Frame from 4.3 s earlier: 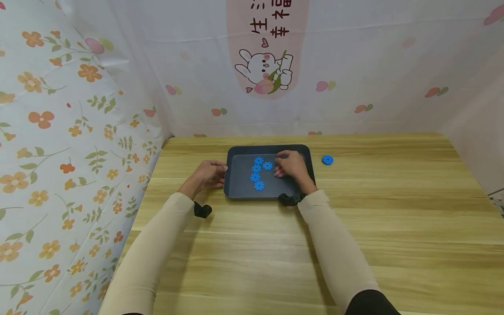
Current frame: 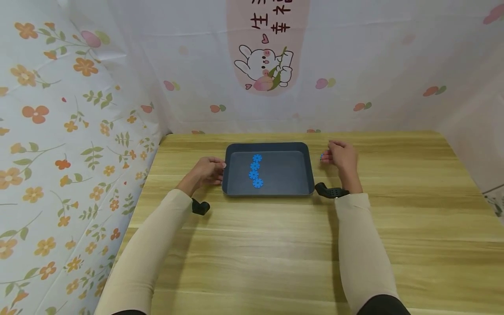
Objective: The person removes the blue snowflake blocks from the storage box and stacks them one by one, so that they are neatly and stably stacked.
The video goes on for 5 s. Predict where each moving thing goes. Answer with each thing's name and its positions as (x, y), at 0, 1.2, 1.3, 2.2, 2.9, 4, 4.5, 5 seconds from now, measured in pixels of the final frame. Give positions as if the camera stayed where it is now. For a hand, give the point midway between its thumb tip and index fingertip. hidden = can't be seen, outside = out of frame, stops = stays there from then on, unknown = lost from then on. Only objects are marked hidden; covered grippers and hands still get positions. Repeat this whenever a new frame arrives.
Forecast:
blue snowflake block: (257, 158) (257, 158) (257, 158) (257, 160) (257, 162) (270, 155) (299, 144) (316, 149)
right hand: (333, 142) (266, 151) (264, 152) (260, 160) (259, 161) (274, 152) (304, 139) unknown

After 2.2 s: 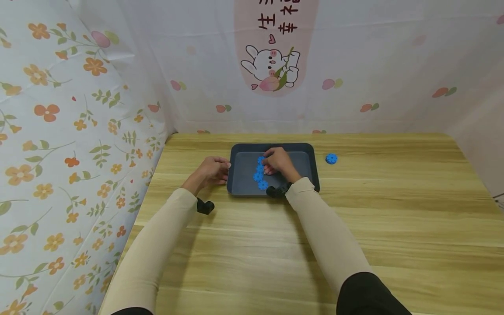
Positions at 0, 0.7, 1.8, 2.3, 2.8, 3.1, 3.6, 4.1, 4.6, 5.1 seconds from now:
blue snowflake block: (262, 160) (262, 163) (275, 155) (304, 144) (322, 150) (332, 153) (332, 156) stops
right hand: (265, 160) (264, 161) (279, 153) (310, 140) unknown

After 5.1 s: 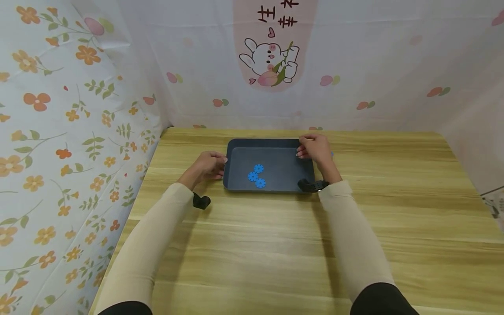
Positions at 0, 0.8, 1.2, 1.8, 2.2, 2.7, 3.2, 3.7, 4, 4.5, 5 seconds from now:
blue snowflake block: (259, 169) (259, 169) (259, 168) (262, 169) (265, 160) (288, 144) (320, 141) (328, 151) stops
right hand: (303, 137) (265, 159) (261, 165) (263, 170) (269, 161) (293, 141) (326, 138) (336, 147) (336, 149) (336, 150) (332, 137)

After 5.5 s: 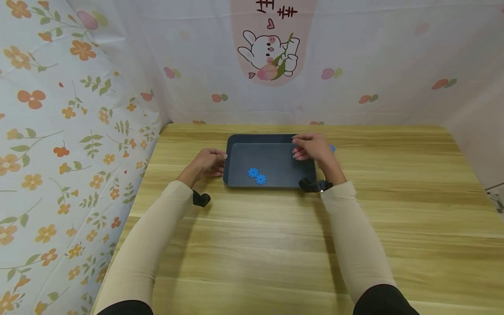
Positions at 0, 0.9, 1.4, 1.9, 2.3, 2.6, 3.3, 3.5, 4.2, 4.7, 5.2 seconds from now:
blue snowflake block: (261, 179) (261, 179) (261, 178) (263, 172) (281, 148) (303, 138) (331, 143) (330, 146) stops
right hand: (297, 139) (263, 175) (264, 178) (267, 171) (284, 146) (308, 135) (337, 141) (337, 143) (337, 139) (301, 132) (262, 158)

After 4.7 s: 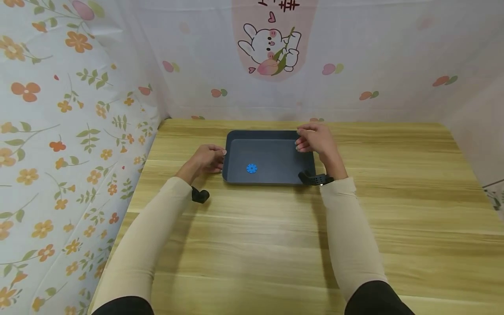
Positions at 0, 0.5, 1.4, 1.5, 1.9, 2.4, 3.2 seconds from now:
blue snowflake block: (252, 168) (252, 168) (252, 166) (253, 163) (284, 135) (330, 134) (328, 144)
right hand: (301, 128) (262, 155) (255, 165) (257, 161) (289, 131) (336, 131) (336, 141)

